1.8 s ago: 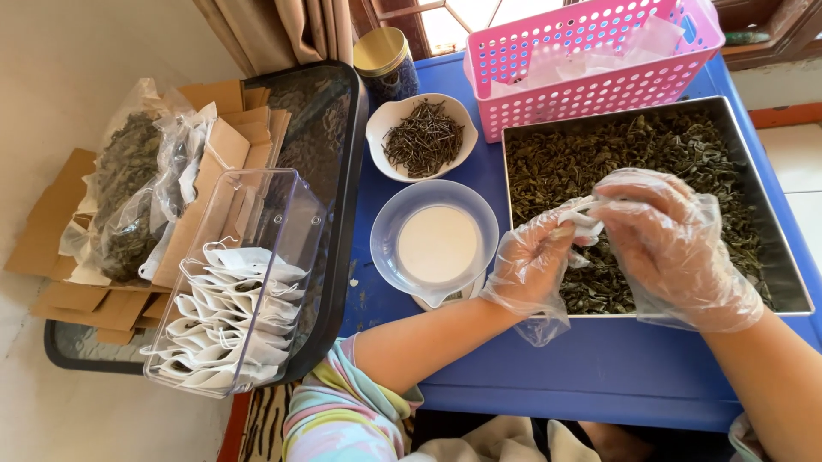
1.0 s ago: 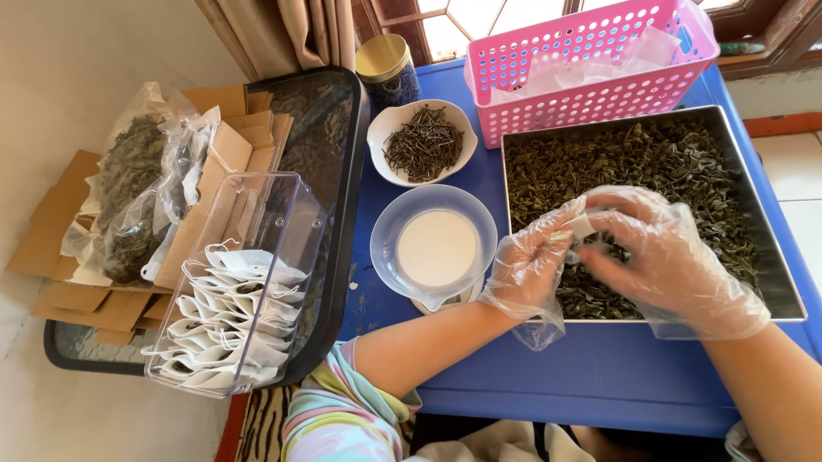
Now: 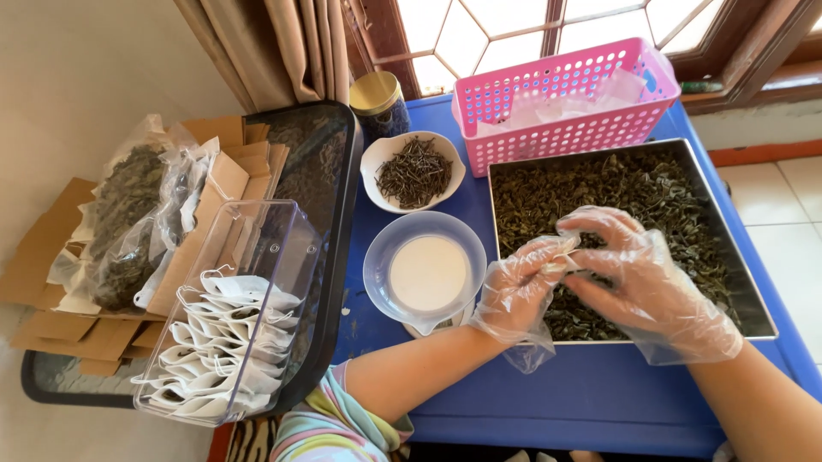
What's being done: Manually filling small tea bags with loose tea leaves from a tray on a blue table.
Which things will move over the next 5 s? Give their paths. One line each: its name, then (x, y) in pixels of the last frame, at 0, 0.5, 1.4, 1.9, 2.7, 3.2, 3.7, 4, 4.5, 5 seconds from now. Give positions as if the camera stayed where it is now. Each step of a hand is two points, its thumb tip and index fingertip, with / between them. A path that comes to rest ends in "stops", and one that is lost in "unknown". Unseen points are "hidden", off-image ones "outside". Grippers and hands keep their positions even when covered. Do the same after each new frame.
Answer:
small white drawstring tea bag: (565, 254) (563, 252) (566, 286) (556, 277) (555, 272) (558, 275) (557, 273) (557, 273) (556, 276) (553, 280)
left hand: (562, 264)/(569, 239) (560, 262)/(568, 239) (580, 303)/(576, 295) (572, 289)/(563, 284) (577, 281)/(555, 283) (578, 286)/(576, 275) (577, 287)/(565, 282) (574, 285)/(575, 276) (577, 287)/(565, 285) (578, 286)/(581, 267)
right hand: (566, 274)/(559, 261) (561, 269)/(562, 251) (591, 297)/(563, 291) (564, 301)/(564, 281) (582, 244)/(577, 233) (573, 261)/(559, 252) (575, 262)/(563, 256) (570, 262)/(560, 252) (577, 256)/(569, 257) (568, 269)/(557, 266)

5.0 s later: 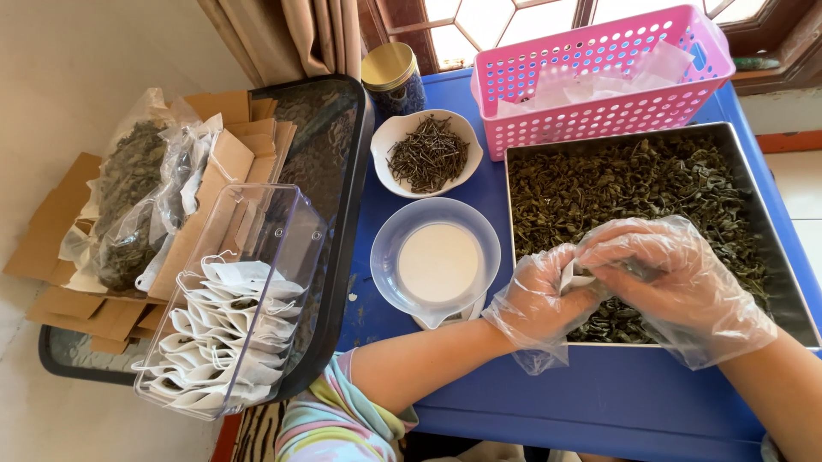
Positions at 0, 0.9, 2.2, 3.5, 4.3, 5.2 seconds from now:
small white drawstring tea bag: (575, 278) (584, 280) (587, 262) (568, 265) (572, 273) (575, 274)
left hand: (602, 286)/(607, 265) (607, 289)/(591, 288) (601, 277)/(604, 247) (598, 271)/(599, 247) (596, 276)/(597, 265) (605, 285)/(602, 266)
right hand: (594, 269)/(581, 265) (623, 258)/(610, 256) (605, 247)/(605, 242) (586, 258)/(585, 252) (600, 259)/(595, 258) (604, 264)/(596, 247)

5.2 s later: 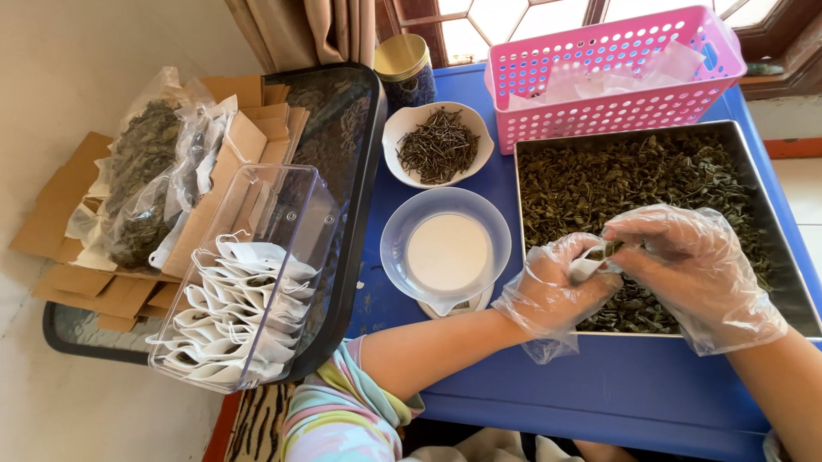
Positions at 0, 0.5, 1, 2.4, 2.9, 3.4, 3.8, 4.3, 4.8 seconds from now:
left hand: (617, 276)/(614, 258) (618, 276)/(614, 259) (616, 280)/(619, 250) (615, 277)/(621, 254) (613, 276)/(616, 255) (595, 267)/(602, 247) (596, 269)/(601, 252) (596, 268)/(600, 251) (605, 275)/(611, 258)
right hand: (617, 254)/(610, 238) (634, 246)/(622, 247) (616, 265)/(598, 263) (633, 248)/(606, 254) (638, 239)/(623, 252) (581, 299)/(581, 272) (575, 306)/(580, 278) (600, 272)/(615, 280) (656, 223)/(648, 211)

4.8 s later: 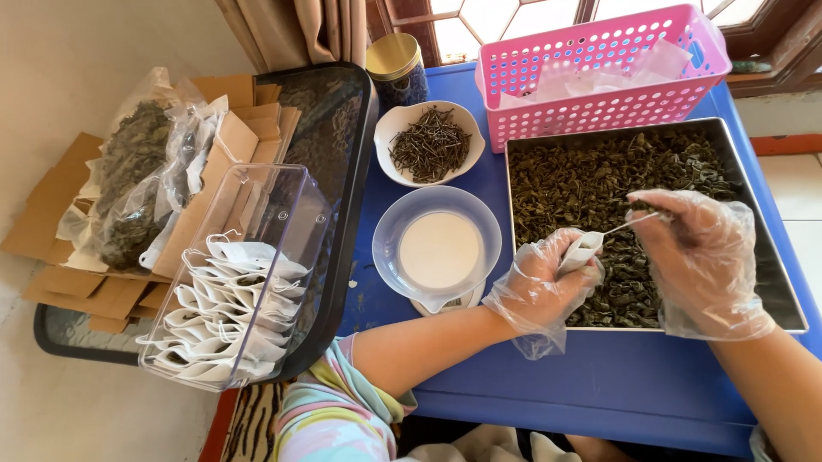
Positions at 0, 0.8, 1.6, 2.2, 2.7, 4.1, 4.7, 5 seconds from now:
right hand: (639, 218)/(632, 206) (617, 248)/(605, 232) (614, 243)/(615, 237) (615, 240)/(626, 233) (616, 249)/(614, 246) (611, 251)/(607, 256) (604, 261)/(589, 258) (597, 261)/(585, 251)

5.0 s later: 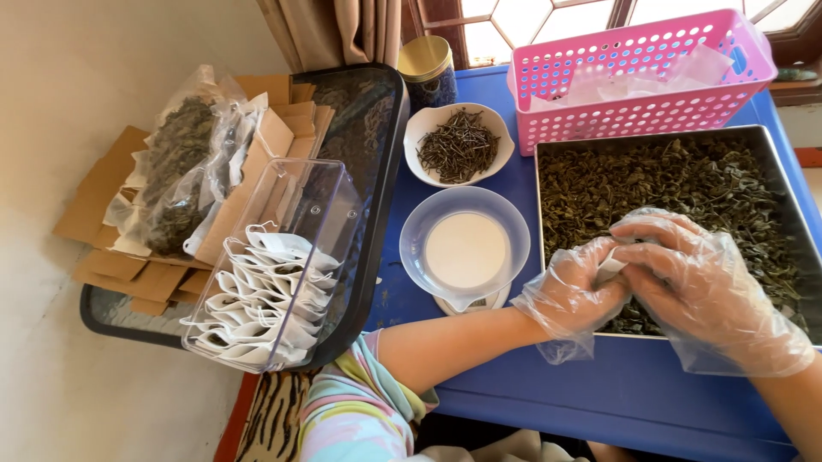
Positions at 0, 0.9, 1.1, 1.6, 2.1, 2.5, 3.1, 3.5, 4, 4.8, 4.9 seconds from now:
small white drawstring tea bag: (610, 266) (635, 290) (634, 291) (630, 289) (628, 296) (623, 287) (600, 266) (597, 265) (599, 264) (600, 236) (602, 235)
left hand: (623, 280)/(636, 253) (644, 301)/(642, 302) (645, 302)/(636, 305) (648, 306)/(638, 292) (649, 312)/(630, 302) (646, 305)/(627, 292) (631, 285)/(617, 268) (628, 284)/(620, 261) (625, 280)/(626, 256) (616, 258)/(613, 224) (611, 253)/(610, 223)
right hand: (630, 266)/(618, 254) (647, 282)/(619, 229) (642, 304)/(627, 264) (659, 248)/(655, 220) (685, 240)/(668, 209) (651, 199)/(657, 214) (635, 245)/(633, 244) (624, 254)/(620, 250) (625, 254)/(601, 244) (629, 222)/(628, 219) (635, 216)/(633, 217)

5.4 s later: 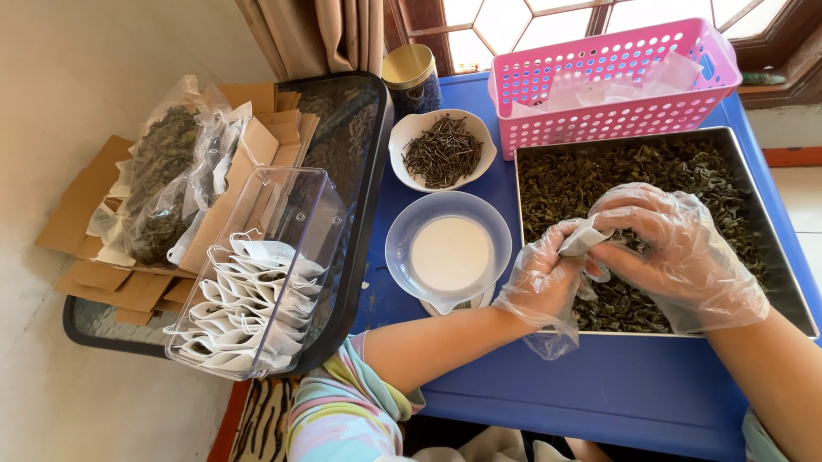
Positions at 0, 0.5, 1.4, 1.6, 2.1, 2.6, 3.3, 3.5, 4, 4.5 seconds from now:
small white drawstring tea bag: (582, 239) (580, 240) (577, 247) (579, 246) (581, 253) (578, 264) (581, 266) (580, 266) (573, 263) (578, 241)
left hand: (585, 249)/(594, 228) (592, 259)/(599, 234) (576, 243)/(578, 243) (585, 243)/(584, 230) (600, 271)/(586, 225) (611, 273)/(591, 269) (615, 285)/(595, 247) (613, 286)/(594, 247) (605, 275)/(587, 246) (594, 260)/(587, 233)
right hand: (595, 250)/(592, 225) (595, 229)/(590, 228) (585, 238)/(590, 232) (610, 205)/(601, 208) (614, 222)/(611, 214) (610, 212)/(604, 207) (598, 255)/(608, 265) (597, 259)/(604, 264) (594, 272)/(582, 260) (601, 225)/(596, 226)

